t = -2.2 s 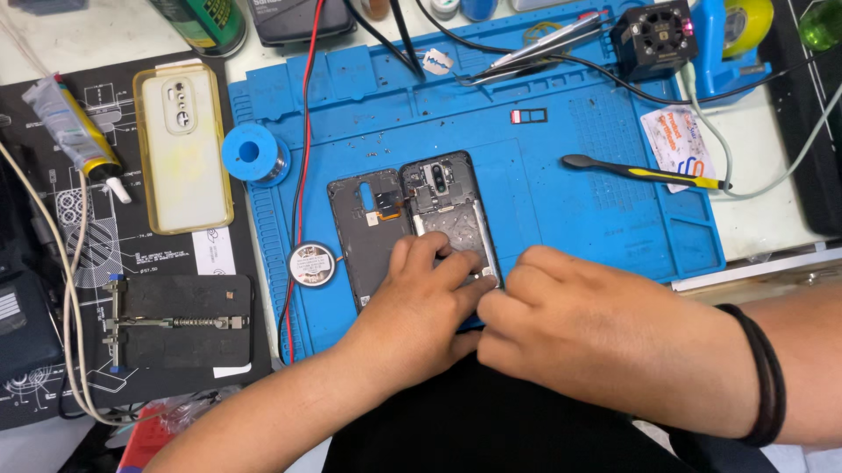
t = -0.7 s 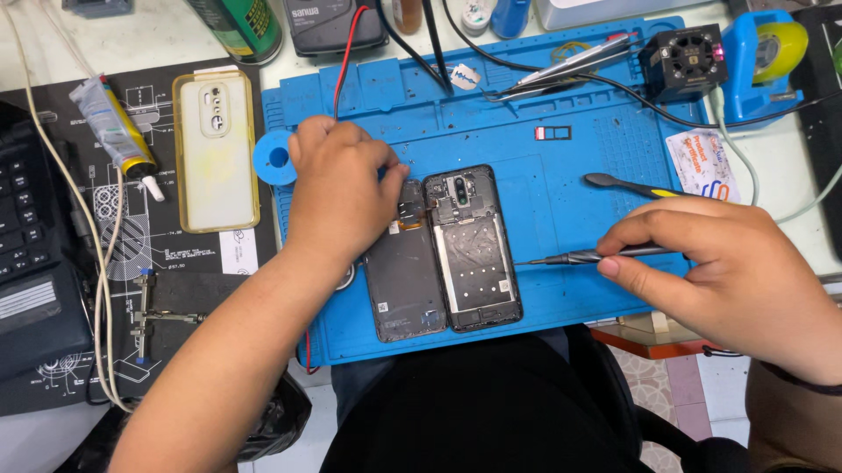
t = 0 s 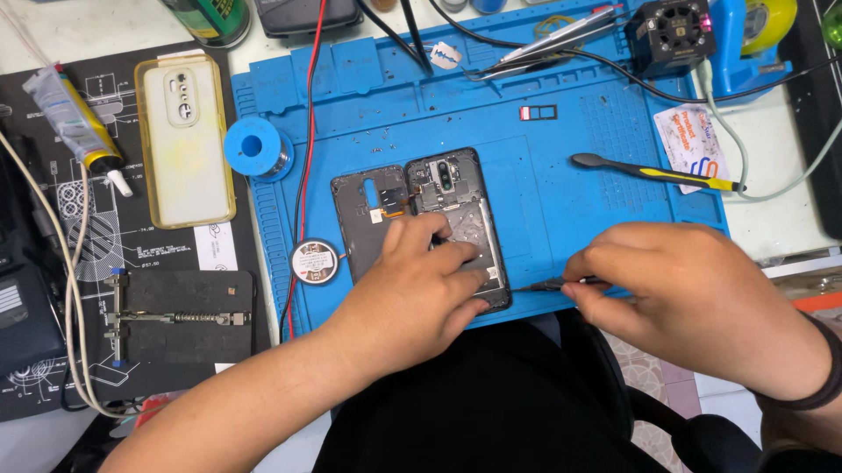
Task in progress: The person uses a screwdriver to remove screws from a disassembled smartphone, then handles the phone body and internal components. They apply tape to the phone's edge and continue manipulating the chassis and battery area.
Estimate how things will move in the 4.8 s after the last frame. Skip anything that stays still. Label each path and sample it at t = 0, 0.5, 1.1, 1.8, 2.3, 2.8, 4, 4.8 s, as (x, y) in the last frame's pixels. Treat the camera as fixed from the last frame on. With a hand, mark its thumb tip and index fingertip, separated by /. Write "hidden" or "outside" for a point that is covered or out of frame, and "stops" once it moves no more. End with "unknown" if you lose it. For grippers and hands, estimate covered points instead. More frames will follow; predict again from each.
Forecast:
silver precision screwdriver: (572, 282) (550, 284) (579, 266) hidden hidden hidden hidden (577, 223)
black smartphone body: (457, 233) (459, 233) (460, 235) (468, 232) (475, 230) (476, 229) (470, 230) (460, 234)
left hand: (483, 312)/(483, 279) (481, 303)/(469, 285) (381, 136)/(367, 136) (468, 276)/(468, 242) (477, 274)/(471, 248) (478, 272)/(473, 244) (466, 256)/(478, 238) (421, 223)/(415, 216)
right hand: (574, 300)/(576, 284) (562, 304)/(569, 286) (583, 286)/(592, 268) (517, 315)/(523, 305) (509, 323)/(527, 319) (506, 326)/(504, 322) (526, 323)/(507, 304) (577, 240)/(582, 223)

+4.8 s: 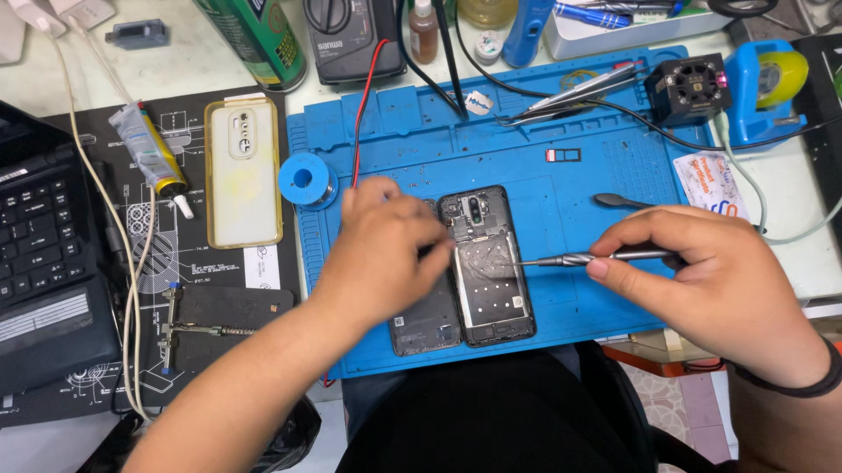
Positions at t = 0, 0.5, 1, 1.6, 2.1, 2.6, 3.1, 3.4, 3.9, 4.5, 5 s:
silver precision screwdriver: (599, 258) (604, 309) (612, 310) (604, 318) (615, 309) (616, 306) (606, 313) (585, 317) (573, 317) (568, 313) (617, 284)
left hand: (448, 250)/(442, 244) (424, 186)/(422, 174) (390, 148)/(400, 133) (473, 233)/(469, 227) (401, 174)/(391, 164) (379, 163)/(396, 156) (482, 259)/(466, 235) (497, 319)/(495, 292) (497, 318)/(499, 291) (500, 314)/(501, 291) (514, 302)/(512, 293)
right hand: (599, 274)/(604, 257) (594, 329)/(607, 314) (615, 331)/(627, 311) (601, 338)/(609, 320) (616, 327)/(625, 309) (620, 323)/(631, 305) (607, 332)/(616, 314) (591, 333)/(596, 317) (586, 336)/(597, 321) (608, 350)/(591, 322) (631, 304)/(640, 282)

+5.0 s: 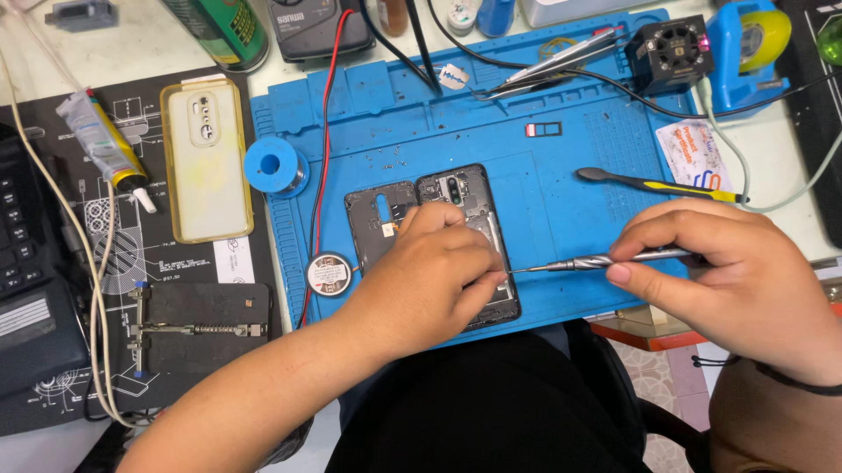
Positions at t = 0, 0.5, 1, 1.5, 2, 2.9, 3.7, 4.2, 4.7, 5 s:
silver precision screwdriver: (603, 261) (607, 249) (587, 295) (603, 292) (614, 291) (615, 291) (601, 309) (618, 333) (558, 370) (598, 342)
left hand: (499, 286)/(497, 276) (370, 159)/(368, 155) (357, 147)/(372, 133) (360, 145)/(378, 128) (367, 156)/(380, 123) (353, 146)/(373, 102) (497, 347)/(493, 321) (426, 360)/(418, 339) (455, 392)/(454, 372) (368, 363)/(361, 347)
right hand: (617, 281)/(625, 258) (614, 266)/(622, 247) (589, 316)/(599, 298) (608, 307)/(615, 296) (622, 305)/(630, 292) (623, 302)/(632, 287) (612, 322)/(624, 294) (633, 334)/(651, 309) (572, 382)/(583, 360) (626, 349)/(639, 333)

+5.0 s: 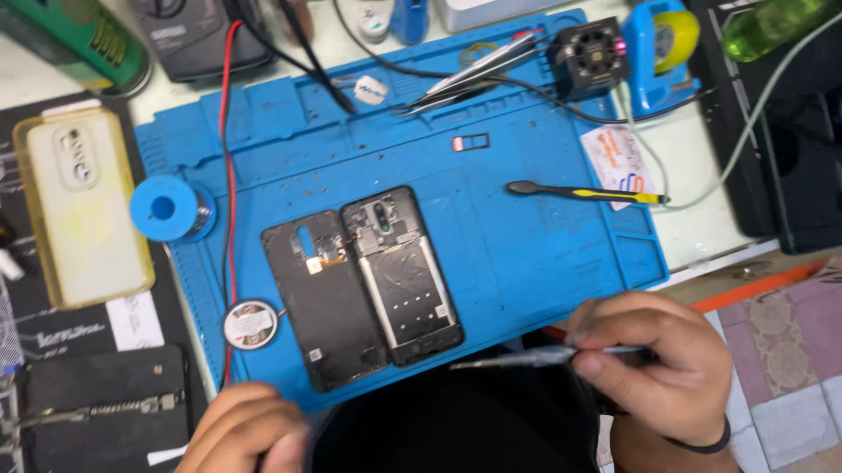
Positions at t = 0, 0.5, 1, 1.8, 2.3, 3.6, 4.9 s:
silver precision screwdriver: (553, 356) (720, 190) (653, 182) (389, 185) (375, 154) (654, 188) (683, 157)
left hand: (318, 410)/(307, 394) outside/(335, 463) (448, 380)/(425, 324) (528, 375)/(476, 310) (418, 286)/(407, 273) (272, 184)/(281, 167) (319, 420)/(288, 412)
right hand: (581, 360)/(590, 343) (737, 212)/(749, 198) (714, 195)/(721, 186) (428, 179)/(444, 158) (384, 124)/(408, 111) (699, 171)/(710, 185) (673, 185)/(684, 171)

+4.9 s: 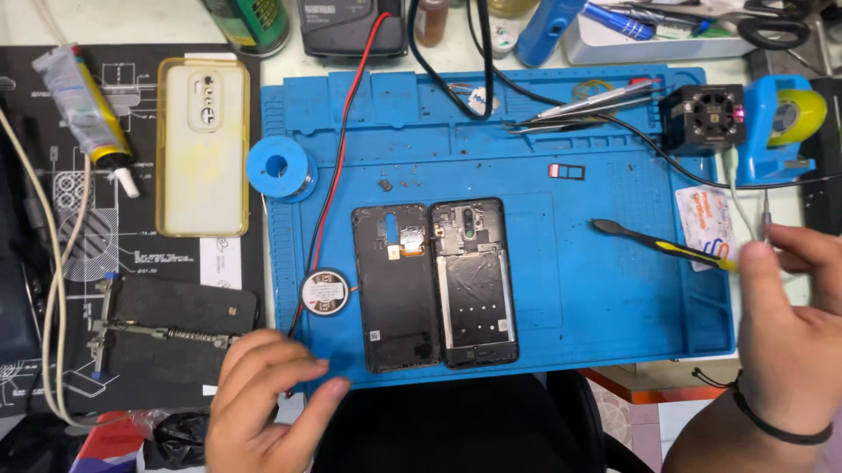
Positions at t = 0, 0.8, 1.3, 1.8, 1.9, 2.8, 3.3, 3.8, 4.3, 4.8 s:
silver precision screwdriver: (767, 234) hidden hidden hidden (764, 251) stops
black smartphone body: (474, 282) (474, 282) (474, 282) (474, 282) (474, 282) (476, 280) (531, 264) (533, 333) (447, 264) (448, 274)
left hand: (340, 391)/(315, 376) (438, 374)/(404, 349) (437, 371)/(402, 347) (437, 371)/(409, 351) (442, 383)/(414, 353) (471, 403)/(438, 306) (439, 370)/(416, 313) (476, 329)/(477, 249) (435, 273)/(417, 205) (445, 294)/(414, 205)
right hand: (739, 257)/(755, 246) (496, 254)/(481, 236) (491, 252)/(458, 226) (541, 244)/(544, 213) (548, 264)/(559, 233) (512, 306)/(512, 280) (556, 302)/(564, 264) (538, 334)/(542, 336) (502, 321)/(491, 295) (489, 367)/(486, 344)

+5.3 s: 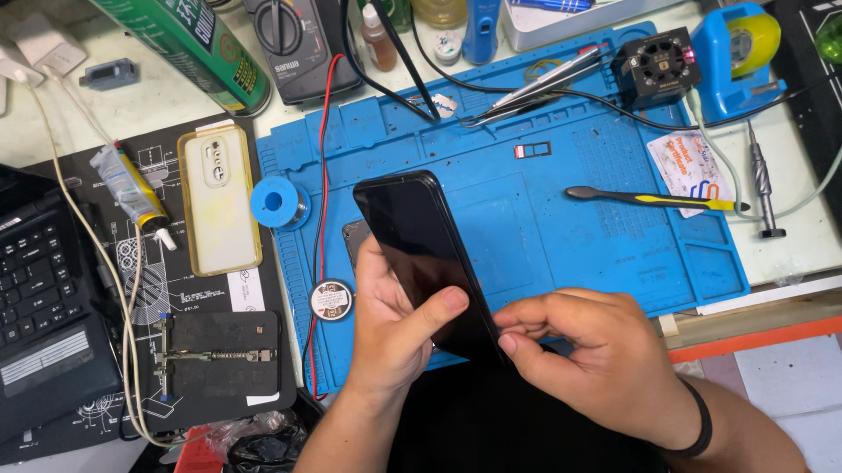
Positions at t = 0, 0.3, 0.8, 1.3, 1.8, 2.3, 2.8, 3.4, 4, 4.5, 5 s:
black smartphone body: (428, 269) (434, 274) (454, 285) (459, 281) (474, 270) (495, 270) (492, 263) stops
blue tape dispenser with yellow tape: (738, 59) (738, 59) (738, 59) (738, 59) (738, 59) (738, 59) (738, 59) outside (653, 251) stops
left hand: (458, 295)/(415, 221) (465, 298)/(422, 230) (487, 307)/(448, 230) (486, 300)/(451, 231) (438, 304)/(397, 240) (369, 333)/(348, 306) (412, 343)/(395, 314) (553, 366)/(552, 329) (613, 317)/(595, 210) (618, 303)/(601, 198) (626, 306)/(607, 201)
right hand: (507, 345)/(505, 320) (511, 347)/(508, 321) (517, 350)/(514, 313) (517, 341)/(514, 314) (532, 323)/(526, 298) (542, 302)/(556, 286) (738, 120)/(785, 80) (821, 174)/outside (621, 297)/(658, 261) (655, 270)/(646, 267) (678, 295)/(670, 300)

